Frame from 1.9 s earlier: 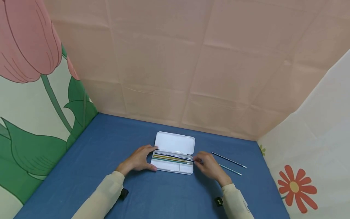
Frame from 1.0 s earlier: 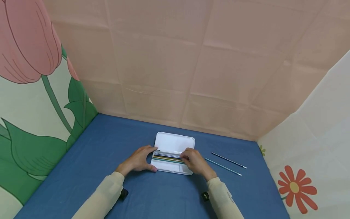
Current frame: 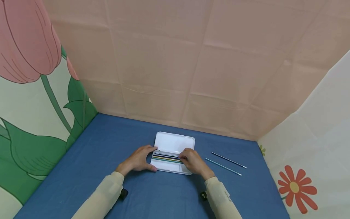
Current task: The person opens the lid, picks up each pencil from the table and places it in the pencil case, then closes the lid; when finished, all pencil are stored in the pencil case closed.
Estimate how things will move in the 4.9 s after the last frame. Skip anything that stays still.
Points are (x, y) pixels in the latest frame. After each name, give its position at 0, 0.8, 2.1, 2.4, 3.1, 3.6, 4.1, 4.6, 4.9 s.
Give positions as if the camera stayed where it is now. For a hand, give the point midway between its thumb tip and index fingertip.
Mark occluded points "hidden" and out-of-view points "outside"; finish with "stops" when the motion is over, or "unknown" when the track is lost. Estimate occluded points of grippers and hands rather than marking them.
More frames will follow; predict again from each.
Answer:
light blue pencil: (223, 167) (223, 167) (223, 167) (223, 167) (223, 167) (223, 168) (222, 168) (215, 163) (206, 161)
right hand: (177, 159) (178, 159) (218, 167) (226, 168) (228, 172) (228, 175) (229, 174) (221, 168) (213, 166)

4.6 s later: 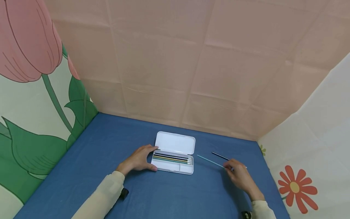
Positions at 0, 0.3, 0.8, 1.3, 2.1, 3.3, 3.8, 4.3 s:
light blue pencil: (215, 163) (207, 161) (190, 158) (179, 156) (174, 155) stops
right hand: (222, 168) (213, 166) (198, 161) (186, 158) (180, 156) (178, 157) (181, 157) (195, 158)

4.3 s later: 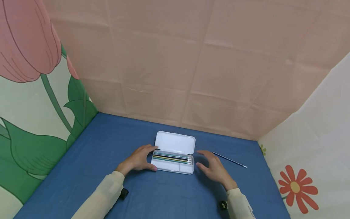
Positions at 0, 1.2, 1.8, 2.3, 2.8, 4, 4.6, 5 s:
dark blue pencil: (230, 160) (230, 160) (230, 160) (228, 161) (228, 161) (200, 155) (184, 154) (177, 154)
right hand: (195, 158) (229, 162) (232, 163) (233, 167) (232, 167) (206, 158) (191, 157) (184, 156)

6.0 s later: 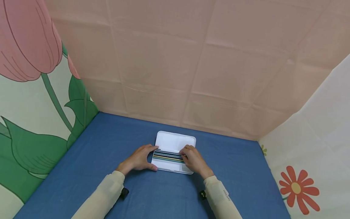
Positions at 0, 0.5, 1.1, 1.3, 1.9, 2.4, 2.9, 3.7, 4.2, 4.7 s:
white hinged pencil case: (174, 153) (174, 153) (174, 153) (174, 153) (174, 153) (174, 153) (174, 154) (173, 161) stops
left hand: (156, 158) (156, 158) (156, 158) (156, 158) (155, 152) (155, 151) (157, 151) (162, 153) (161, 156) (160, 155)
right hand: (178, 155) (178, 154) (192, 145) (194, 143) (190, 141) (187, 141) (189, 145) (187, 160) stops

